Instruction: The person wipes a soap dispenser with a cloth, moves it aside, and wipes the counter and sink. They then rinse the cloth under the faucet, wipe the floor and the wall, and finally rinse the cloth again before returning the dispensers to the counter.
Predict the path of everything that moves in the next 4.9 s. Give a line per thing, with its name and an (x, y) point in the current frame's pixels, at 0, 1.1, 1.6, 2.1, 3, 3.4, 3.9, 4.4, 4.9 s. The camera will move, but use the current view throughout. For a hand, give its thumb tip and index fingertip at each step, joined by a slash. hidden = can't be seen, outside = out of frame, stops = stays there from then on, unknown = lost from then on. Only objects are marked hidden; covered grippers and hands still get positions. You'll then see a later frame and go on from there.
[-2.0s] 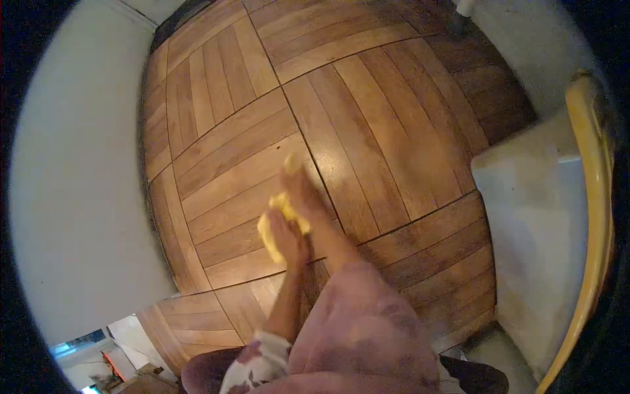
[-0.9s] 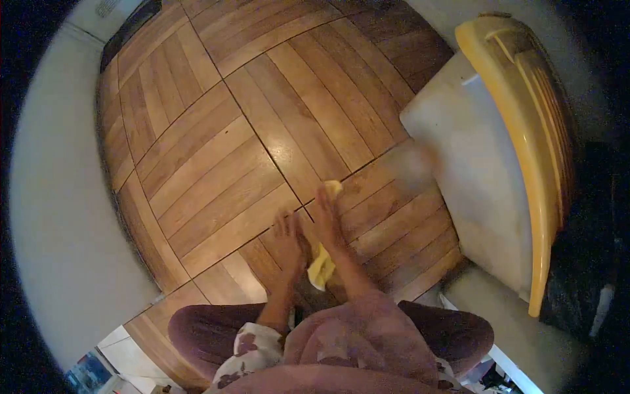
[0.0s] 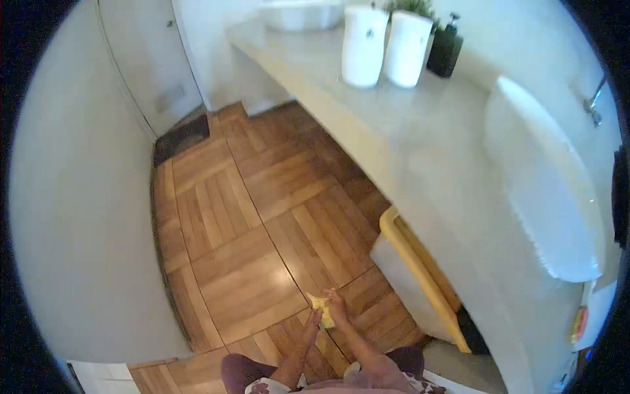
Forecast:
yellow cloth: (322, 308) (512, 324) hidden hidden (579, 113) (575, 93) (581, 102) (579, 183) (558, 193)
left hand: (318, 312)/(322, 309) (537, 327)/(473, 313) unknown

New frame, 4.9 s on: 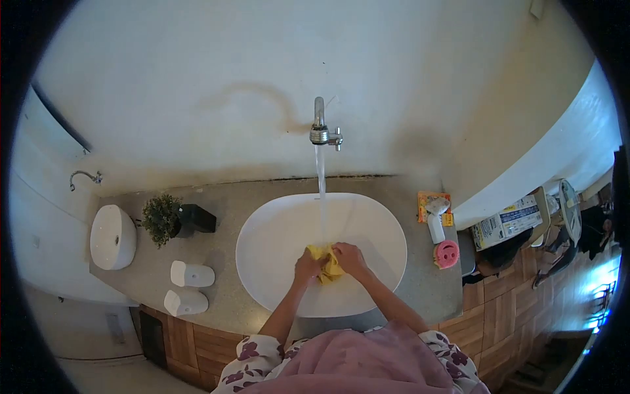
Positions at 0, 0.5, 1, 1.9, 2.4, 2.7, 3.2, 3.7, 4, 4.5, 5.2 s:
yellow cloth: (327, 263) (297, 270) (329, 254) (300, 248) (316, 271) (348, 275) (347, 279) (320, 269) (318, 269) (318, 264) (300, 284)
left hand: (327, 256)/(316, 250) (289, 271)/(277, 263) (334, 254)/(328, 236) (288, 267)/(279, 251) (293, 263)/(287, 254) (308, 277)/(304, 266) (324, 283)/(322, 273) (322, 283)/(310, 246) (307, 275)/(306, 254) (323, 276)/(317, 249) (289, 258)/(304, 257)
right hand: (334, 247)/(335, 244) (323, 238)/(328, 240) (339, 237)/(336, 235) (298, 247)/(304, 231) (309, 283)/(297, 277) (351, 292)/(341, 291) (328, 292)/(322, 279) (324, 279)/(325, 253) (335, 277)/(327, 260) (319, 277)/(320, 254) (316, 303)/(309, 294)

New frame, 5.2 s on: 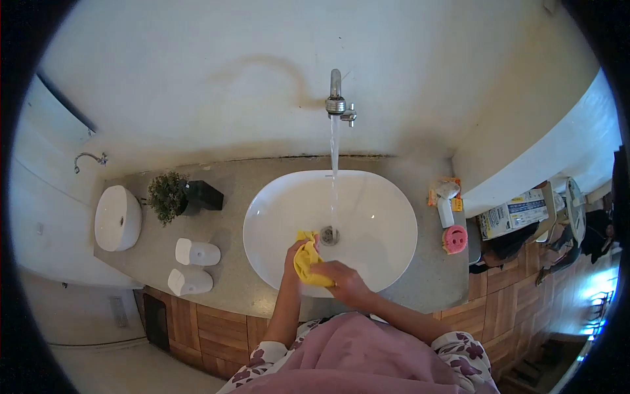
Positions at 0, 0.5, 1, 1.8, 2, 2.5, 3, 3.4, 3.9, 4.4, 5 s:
yellow cloth: (309, 262) (299, 250) (295, 244) (301, 251) (303, 254) (303, 262) (300, 256) (297, 250) (303, 247) (310, 254) (313, 262)
left hand: (298, 236)/(313, 235) (297, 251)/(305, 241) (275, 241)/(302, 234) (301, 246)/(309, 245) (302, 252)/(311, 248) (315, 261)/(312, 259) (320, 262)/(308, 248) (308, 263)/(305, 252) (317, 264)/(298, 228) (308, 257)/(312, 219) (308, 263)/(322, 233)
right hand: (325, 282)/(318, 271) (297, 232)/(303, 232) (298, 216)/(283, 229) (287, 233)/(289, 235) (287, 236)/(290, 238) (291, 239)/(294, 234) (298, 237)/(302, 231) (316, 259)/(308, 238) (309, 244)/(301, 231) (316, 255)/(317, 250) (312, 268)/(316, 262)

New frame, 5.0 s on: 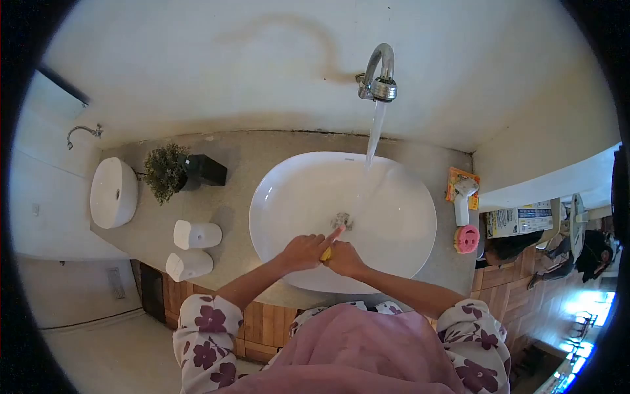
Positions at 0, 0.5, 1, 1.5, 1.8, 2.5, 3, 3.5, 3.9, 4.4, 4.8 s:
yellow cloth: (326, 254) (321, 269) (331, 249) (338, 264) (329, 249) (274, 227) (277, 231) (263, 246) (295, 263) (331, 287) (348, 286)
small white bottle: (462, 211) (462, 211) (462, 211) (462, 211) (462, 211) (462, 211) (462, 211) (462, 211) (463, 210) (433, 262) (408, 284)
left hand: (319, 254)/(339, 226) (336, 272)/(337, 270) (335, 258)/(331, 244) (336, 270)/(335, 257) (328, 261)/(324, 243) (289, 234)/(279, 221) (290, 238)/(283, 224) (274, 253)/(268, 241) (307, 269)/(296, 257) (343, 290)/(329, 282) (360, 288)/(346, 281)
right hand: (324, 261)/(328, 253) (335, 253)/(323, 237) (334, 252)/(334, 241) (339, 264)/(339, 256) (368, 233)/(365, 220) (381, 78)/(379, 95) (384, 82)/(378, 93) (455, 240)/(457, 235) (460, 222)/(475, 208) (435, 272)/(443, 253) (417, 291)/(418, 275)

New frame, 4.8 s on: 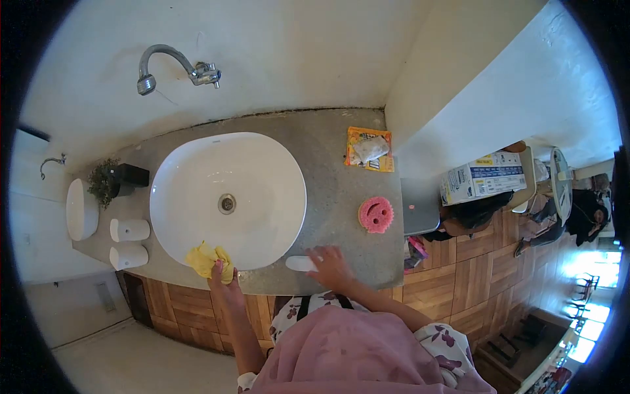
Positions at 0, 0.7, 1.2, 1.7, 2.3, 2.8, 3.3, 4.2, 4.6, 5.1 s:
yellow cloth: (209, 262) (213, 261) (203, 250) (206, 240) (219, 243) (255, 240) (322, 210) (367, 170) (312, 147) (296, 135)
pink smiley sponge: (375, 215) (312, 238) stops
orange packet with crumpled plastic: (369, 149) (369, 149) (369, 146) (364, 162) (352, 239) (353, 249) stops
left hand: (216, 264)/(212, 258) (220, 263)/(216, 257) (211, 253)/(206, 247) (212, 242)/(208, 238) (227, 248)/(221, 240) (284, 252)/(260, 231) (289, 195)/(295, 193) (349, 217)/(346, 201) (266, 190)/(251, 175) (258, 168)/(255, 166)
right hand: (313, 272)/(310, 253) (310, 248)/(310, 221) (350, 165)/(359, 140) (363, 174)/(358, 163) (360, 246)/(363, 227) (362, 237)/(369, 217) (347, 218)/(347, 199) (397, 168)/(403, 136) (306, 134)/(319, 110) (276, 149)/(266, 139)

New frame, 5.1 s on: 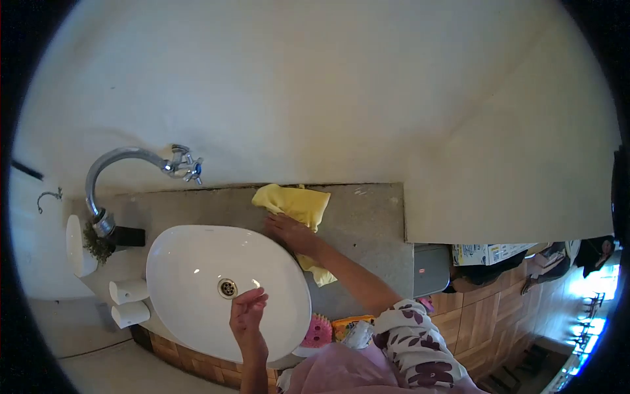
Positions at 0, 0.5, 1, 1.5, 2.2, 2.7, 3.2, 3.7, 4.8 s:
yellow cloth: (300, 219) (328, 235) (363, 226) (369, 228) (369, 239) (368, 232) (373, 235) (368, 239) (370, 274)
left hand: (257, 302)/(253, 292) (257, 305)/(254, 297) (285, 296)/(281, 286) (262, 304)/(259, 295) (254, 316)/(252, 306) (255, 311)/(252, 300) (263, 309)/(262, 299) (254, 320)/(252, 308) (365, 276)/(362, 266)
right hand: (279, 236)/(267, 224) (330, 212)/(320, 198) (362, 206)/(367, 190) (391, 201)/(393, 184) (392, 231)/(397, 220) (388, 206)/(396, 191) (393, 193)/(396, 181) (387, 206)/(394, 196) (383, 284)/(397, 271)

